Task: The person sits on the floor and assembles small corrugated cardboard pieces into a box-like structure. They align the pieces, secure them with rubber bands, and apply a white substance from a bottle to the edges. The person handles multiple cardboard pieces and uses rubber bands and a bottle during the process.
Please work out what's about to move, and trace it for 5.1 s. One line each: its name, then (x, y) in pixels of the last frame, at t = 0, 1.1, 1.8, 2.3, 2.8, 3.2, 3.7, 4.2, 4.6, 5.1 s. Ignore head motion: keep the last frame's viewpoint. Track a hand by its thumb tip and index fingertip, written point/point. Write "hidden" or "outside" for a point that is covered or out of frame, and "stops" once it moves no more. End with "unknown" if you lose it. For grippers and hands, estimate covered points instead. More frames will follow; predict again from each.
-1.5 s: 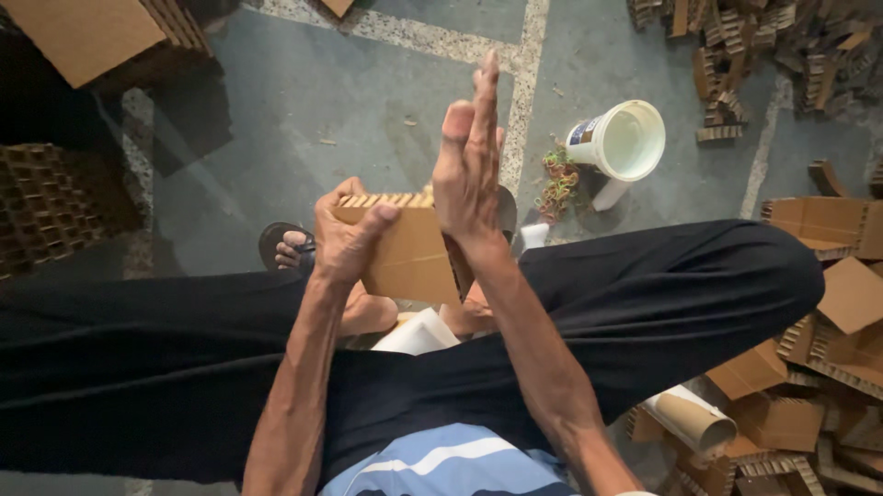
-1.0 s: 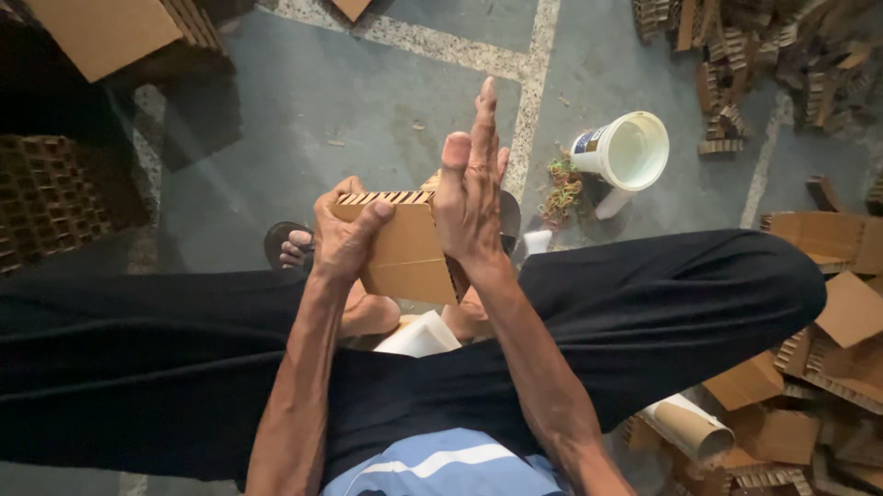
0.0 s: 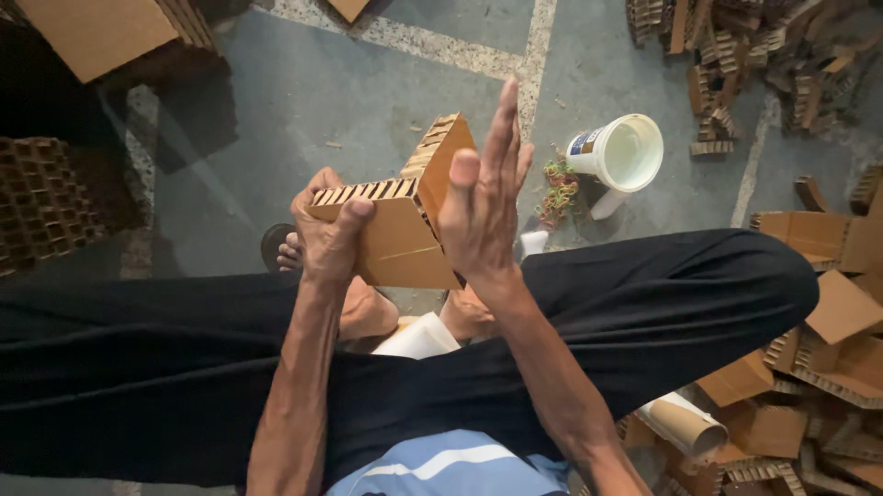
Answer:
folded honeycomb cardboard corner with yellow band: (410, 225) (419, 241) (423, 239) (416, 212) (396, 214) (401, 210) (415, 206) (418, 204) (411, 232) (407, 242)
left hand: (360, 197)/(342, 205) (396, 203)/(368, 215) (397, 202)/(370, 211) (346, 181)/(358, 198) (337, 172)/(372, 177) (331, 174)/(371, 175) (326, 174)/(365, 180) (323, 183)/(363, 184) (365, 186)/(358, 212) (373, 195)/(362, 220)
right hand: (465, 155)/(515, 94) (477, 123)/(526, 64) (471, 122)/(517, 59) (476, 164)/(516, 79) (397, 291)/(449, 172) (395, 292)/(487, 216) (409, 288)/(442, 257) (419, 318)/(507, 254) (408, 353)/(449, 171) (402, 314)/(434, 189)

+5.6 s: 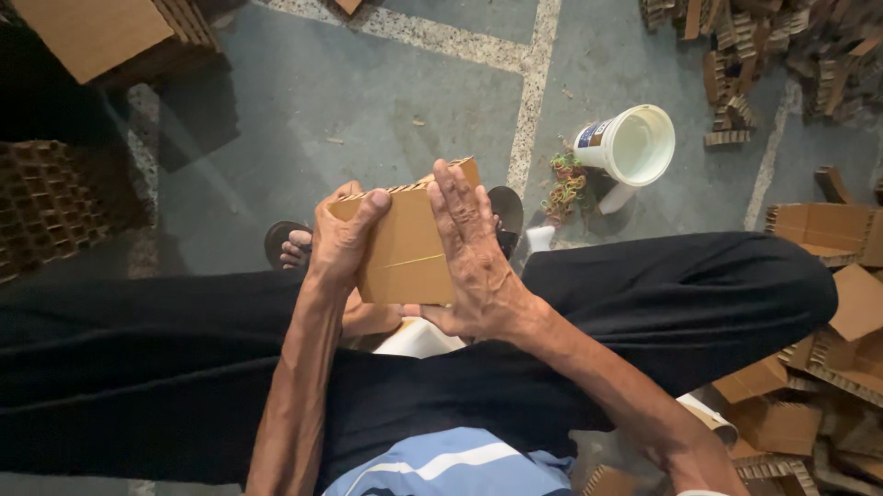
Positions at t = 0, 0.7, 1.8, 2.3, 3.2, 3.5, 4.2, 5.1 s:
folded honeycomb cardboard corner with yellow band: (410, 241) (407, 243) (413, 234) (425, 193) (648, 157) hidden hidden hidden
three-panel honeycomb cardboard piece: (348, 6) (348, 6) (348, 6) (348, 6) (348, 6) (348, 6) outside (417, 158)
left hand: (382, 194)/(368, 217) (381, 195)/(368, 217) (372, 189)/(361, 210) (328, 174)/(378, 164) (359, 203)/(378, 203) (340, 186)/(360, 179) (381, 206)/(398, 205) (392, 208)/(358, 206)
right hand: (402, 310)/(436, 186) (399, 308)/(436, 188) (409, 304)/(458, 172) (440, 301)/(487, 244) (617, 179)/(642, 169) (741, 89)/(743, 31) outside (487, 176)/(530, 157)

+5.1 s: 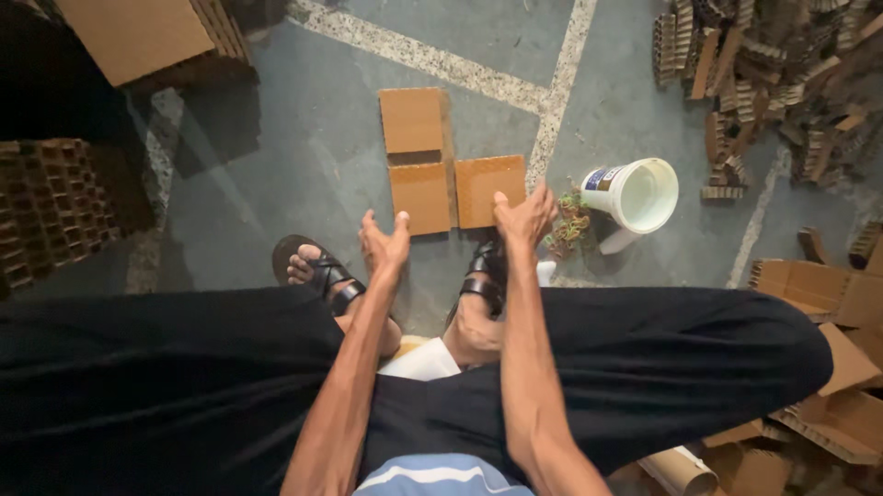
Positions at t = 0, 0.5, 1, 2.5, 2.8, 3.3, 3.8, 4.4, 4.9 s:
three-panel honeycomb cardboard piece: (435, 172) (395, 160) (391, 160) (413, 193) (412, 195) (419, 188) (430, 197) stops
left hand: (402, 217)/(367, 211) (409, 227)/(386, 216) (373, 156)/(328, 126) (410, 184)/(429, 154) (419, 181)/(425, 152) (443, 171)/(423, 147) stops
right hand: (496, 195)/(538, 181) (437, 194)/(450, 175) (433, 199)/(445, 179) (429, 202)/(450, 178) (430, 197)/(447, 176) (429, 198)/(449, 160) (534, 205)/(550, 193) (518, 194)/(528, 190) (512, 198)/(523, 191)

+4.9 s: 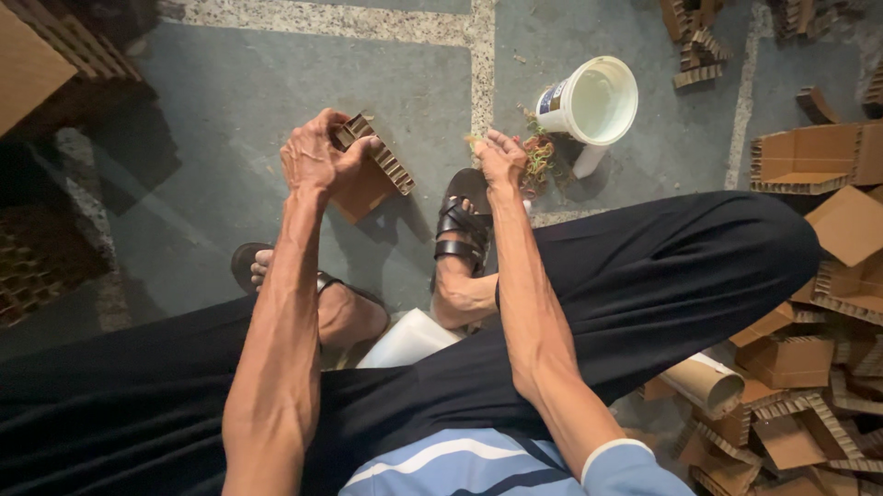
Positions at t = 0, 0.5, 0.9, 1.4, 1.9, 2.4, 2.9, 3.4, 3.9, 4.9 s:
green rubber band: (472, 142) (467, 142) (465, 142) (471, 149) (463, 147) (464, 153) (468, 151) (472, 148) (441, 152) (441, 152)
thin yellowish rubber band: hidden hidden hidden hidden hidden hidden hidden hidden (477, 142) (385, 143)
right hand: (475, 144)/(487, 132) (474, 150)/(486, 136) (471, 148)/(484, 138) (475, 151)/(480, 139) (478, 147)/(475, 145) (474, 153)/(465, 145) (476, 168)/(461, 144) (478, 153)/(479, 124) (475, 155)/(477, 127) (393, 143)/(388, 137)

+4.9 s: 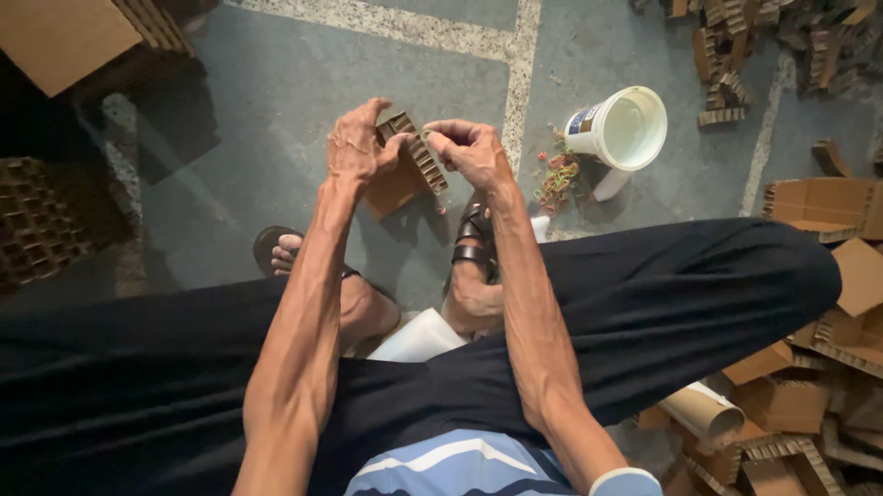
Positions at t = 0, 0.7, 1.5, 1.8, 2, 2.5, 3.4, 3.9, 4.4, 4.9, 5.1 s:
three-panel honeycomb cardboard piece: (403, 172) (402, 173) (382, 158) (390, 158) (400, 150) (406, 154) (401, 152) (349, 129) (348, 158) (348, 153) (347, 147)
thin yellowish rubber band: (424, 135) (415, 138) (384, 168) (392, 171) hidden hidden hidden hidden (356, 152) (370, 122) (367, 113)
left hand: (409, 135)/(388, 103) (381, 144)/(387, 133) (336, 171)/(331, 139) (355, 130)/(286, 101) (419, 140)/(336, 73) (412, 144)/(344, 80) (414, 151)/(365, 109) (392, 156)/(366, 140) (288, 145)/(308, 147) (274, 146)/(319, 127) (273, 150)/(310, 121)
right hand: (432, 136)/(427, 131) (451, 127)/(445, 106) (420, 175)/(411, 113) (416, 171)/(408, 116) (424, 178)/(414, 127) (410, 190)/(426, 162) (416, 176)/(432, 161) (389, 179)/(389, 151) (427, 144)/(432, 122) (586, 128)/(590, 114) (840, 289)/(823, 266)

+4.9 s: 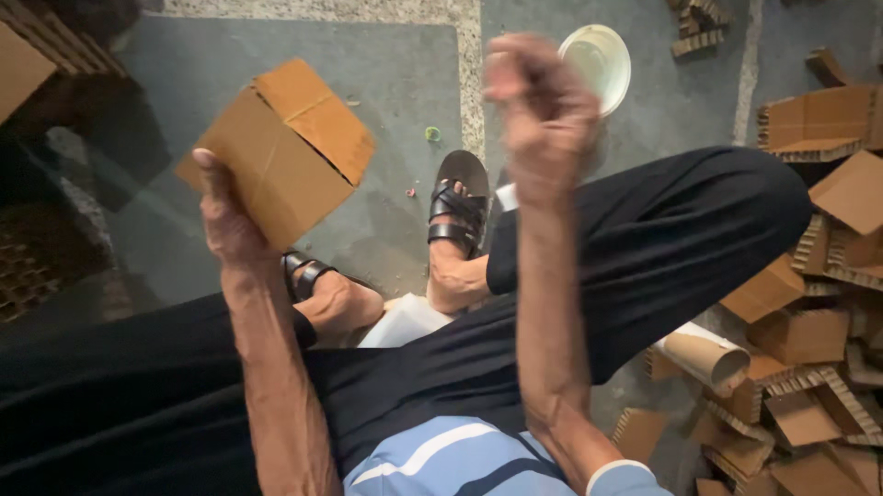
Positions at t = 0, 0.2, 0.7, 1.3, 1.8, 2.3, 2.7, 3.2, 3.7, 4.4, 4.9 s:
three-panel honeycomb cardboard piece: (280, 152) (279, 146) (224, 179) (182, 198) (307, 183) (272, 218) (263, 225) (287, 216) (292, 222) (284, 212) (313, 205)
thin yellowish rubber band: (297, 116) (292, 107) hidden hidden hidden (300, 232) (295, 234) (311, 221) (314, 223) (299, 215) (335, 209)
white foam strip: hidden hidden (608, 312) (587, 302) (567, 302) (475, 305) (377, 255) (393, 227) (404, 217) (446, 205) (398, 186)
left hand: (194, 156)/(246, 130) (195, 160)/(236, 125) (138, 211)/(162, 176) (103, 243)/(130, 204) (219, 205)/(259, 164) (217, 248)/(213, 234) (224, 249)/(235, 240) (260, 224)/(259, 225) (260, 228)/(264, 226) (244, 223)/(252, 220) (287, 215)/(284, 219)
right hand: (506, 81)/(506, 65) (794, 206)/(774, 185) (601, 255)/(601, 257) (568, 283)/(598, 274) (621, 255)/(626, 247) (437, 266)/(431, 234) (346, 225)/(316, 196) (371, 213)/(334, 182) (378, 213)/(347, 192) (411, 213)/(382, 187) (382, 159)/(364, 136)

